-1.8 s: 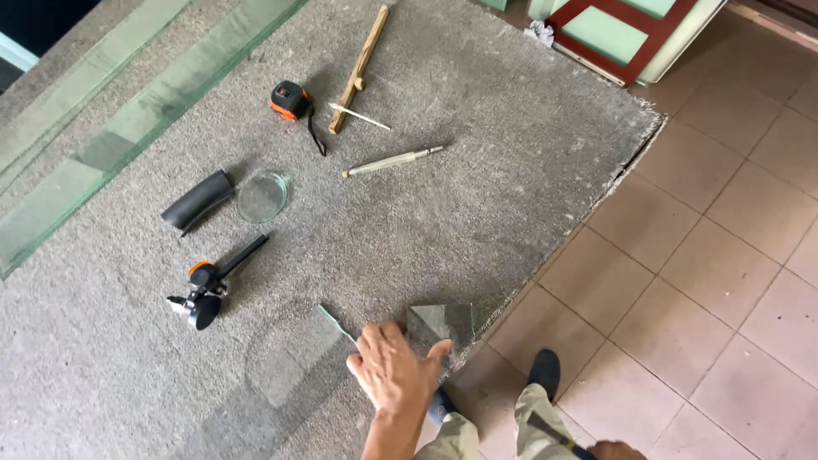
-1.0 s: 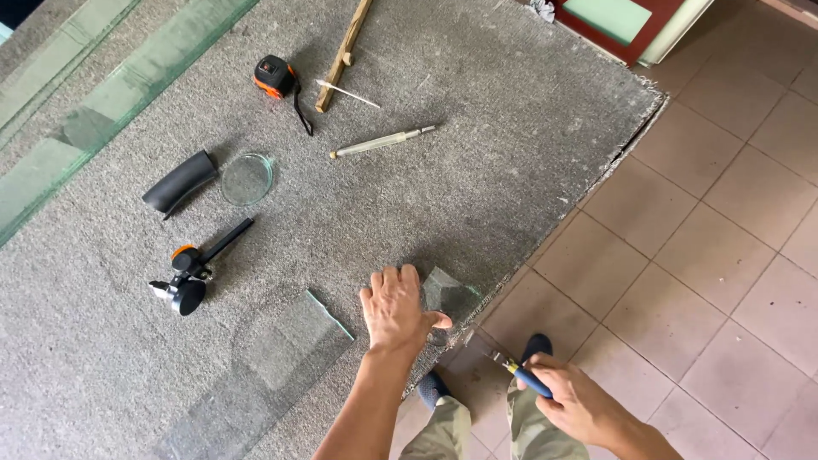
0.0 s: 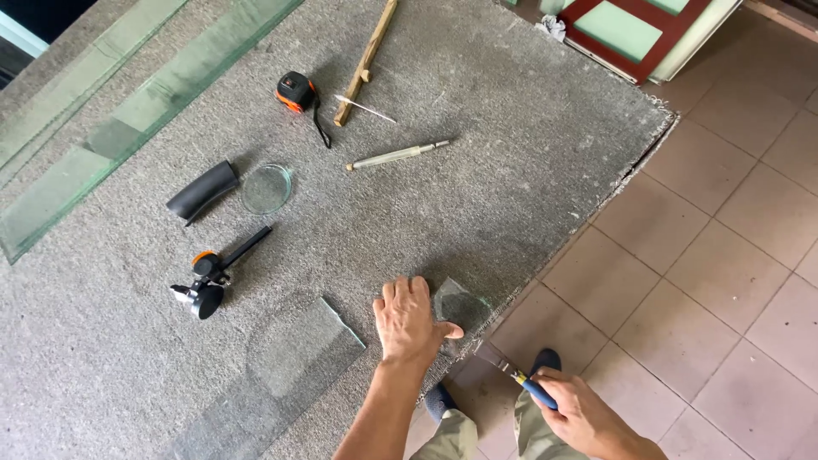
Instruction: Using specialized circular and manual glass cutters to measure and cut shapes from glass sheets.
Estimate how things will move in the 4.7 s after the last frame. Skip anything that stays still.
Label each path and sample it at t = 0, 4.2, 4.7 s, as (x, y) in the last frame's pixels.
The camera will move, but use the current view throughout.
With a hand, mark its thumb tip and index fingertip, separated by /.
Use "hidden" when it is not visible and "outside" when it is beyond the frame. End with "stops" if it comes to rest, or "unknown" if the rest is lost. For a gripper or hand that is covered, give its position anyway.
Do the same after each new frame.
blue-handled pliers: (520, 378) hidden (436, 201)
left hand: (461, 337)/(421, 293) (251, 330)/(220, 327) (257, 366)/(237, 366)
right hand: (542, 403)/(537, 398) (431, 229)/(422, 218) (244, 258)/(241, 248)

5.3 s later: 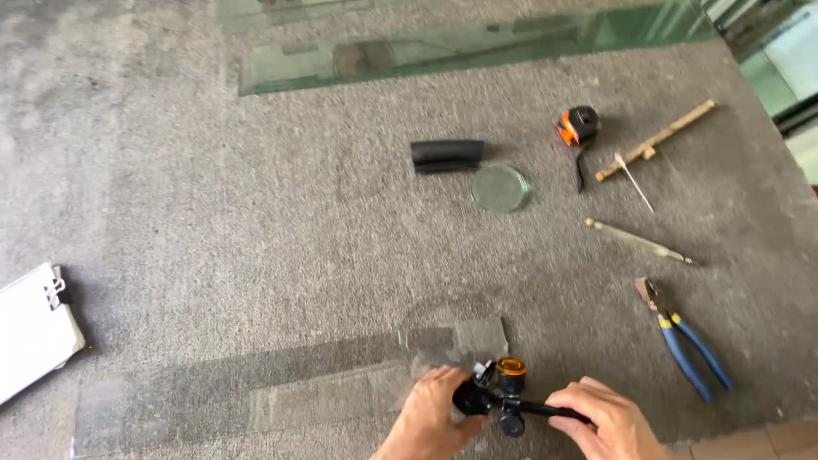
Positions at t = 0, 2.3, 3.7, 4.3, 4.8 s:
black and orange circular glass cutter: (506, 395) (494, 388) (507, 353) (482, 351) (496, 359)
right hand: (550, 416)/(553, 397) (573, 378)/(572, 372) (551, 348)/(557, 338) (477, 355)/(485, 348) (474, 335)/(491, 340)

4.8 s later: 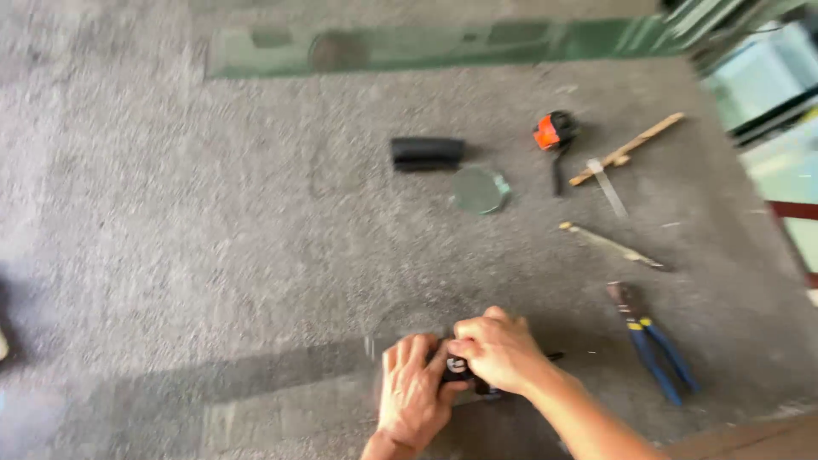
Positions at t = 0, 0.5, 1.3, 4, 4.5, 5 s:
black and orange circular glass cutter: (470, 369) (570, 392) stops
thin white oil swab: (607, 188) (608, 188) (774, 296) hidden (517, 440) (543, 438)
left hand: (469, 385)/(453, 343) (350, 326)/(309, 299) (330, 318)/(283, 291) (410, 371)/(371, 347) (390, 354)/(343, 332) (396, 350)/(349, 325)
right hand: (449, 344)/(466, 349) (605, 239)/(607, 240) (769, 334)/(770, 339) unknown

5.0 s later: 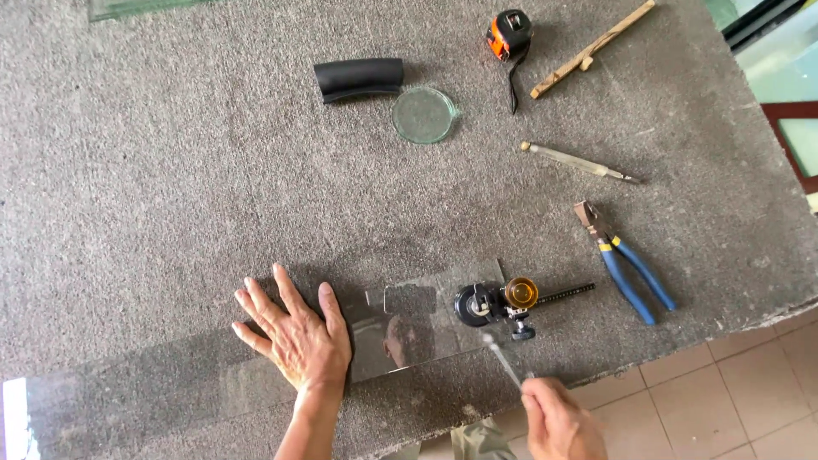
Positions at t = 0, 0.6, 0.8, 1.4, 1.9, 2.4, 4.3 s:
thin white oil swab: (504, 362) (455, 343) (519, 290) (524, 273) (573, 158) (565, 97) (562, 96)
right hand: (531, 394)/(532, 389) (478, 378)/(482, 376) (560, 312)/(560, 307) (556, 261)/(552, 256) (566, 195)/(563, 199) (583, 120)/(589, 119) (567, 364)/(577, 365)

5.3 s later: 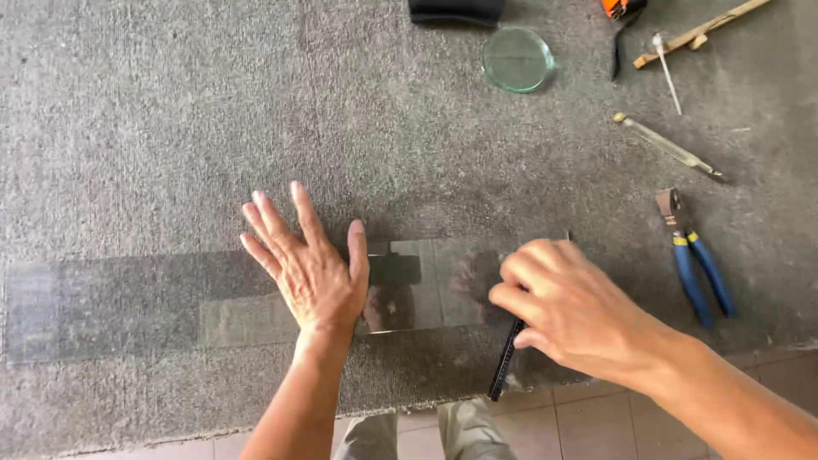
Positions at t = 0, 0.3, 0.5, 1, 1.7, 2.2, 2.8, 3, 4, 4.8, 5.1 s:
black and orange circular glass cutter: (521, 317) (528, 284) (531, 278) (536, 254) (571, 276) (563, 286) (542, 279) (533, 279) (427, 121) (411, 132) (411, 132)
pen-style glass cutter: (668, 146) (668, 146) (668, 146) (668, 146) (668, 146) (668, 146) (668, 146) (668, 146) (698, 166) (591, 300) (624, 327)
left hand: (356, 226)/(290, 186) (358, 221)/(286, 185) (360, 220)/(285, 185) (359, 221)/(284, 185) (363, 219)/(288, 184) (362, 220)/(287, 184) (538, 301)/(540, 230) (528, 306)/(528, 253) (432, 148)/(413, 143) (355, 220)/(293, 176) (354, 215)/(295, 175)
right hand: (515, 336)/(506, 298) (493, 335)/(477, 320) (496, 342)/(457, 304) (497, 227)/(524, 167) (606, 276)/(667, 262) (598, 300)/(650, 298) (553, 275)/(559, 246) (541, 284)/(548, 257) (718, 195)/(722, 187) (600, 332)/(610, 320) (582, 346)/(588, 330)

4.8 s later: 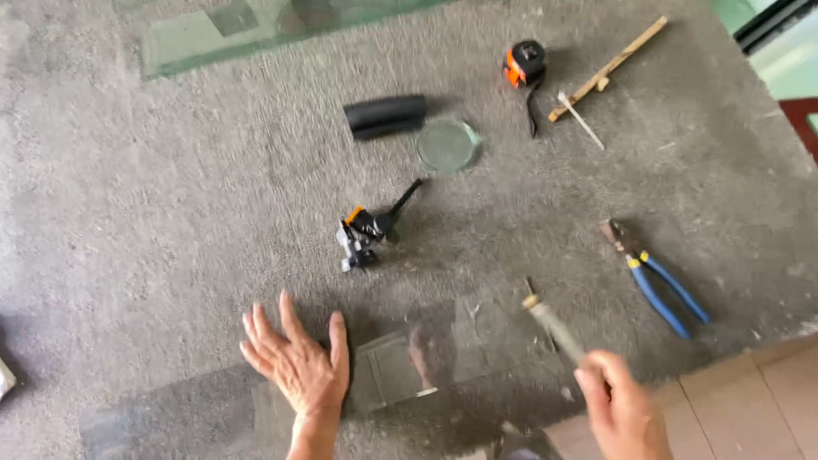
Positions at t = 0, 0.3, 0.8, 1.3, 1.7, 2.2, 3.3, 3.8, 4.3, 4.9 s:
pen-style glass cutter: (565, 340) (594, 364) (560, 399) (533, 407) (521, 409) (530, 430) (502, 347) (567, 351) (570, 313) (546, 397)
long clear glass strip: (313, 381) (313, 381) (313, 381) (313, 381) (313, 381) (313, 381) (313, 381) (313, 381) (310, 374) (330, 363)
left hand: (336, 317)/(278, 294) (335, 313)/(281, 291) (335, 314)/(281, 292) (336, 315)/(281, 293) (336, 314)/(281, 292) (333, 314)/(279, 293) (334, 315)/(278, 294) (331, 351)/(277, 330) (419, 389)/(431, 397) (402, 367)/(427, 367)
right hand: (580, 369)/(587, 355) (560, 389)/(564, 372) (524, 387)/(522, 369) (505, 383)/(509, 375) (497, 386)/(510, 390) (509, 411)/(525, 416) (474, 326)/(487, 333) (553, 331)/(552, 322) (557, 323)/(550, 329) (506, 404)/(509, 411)

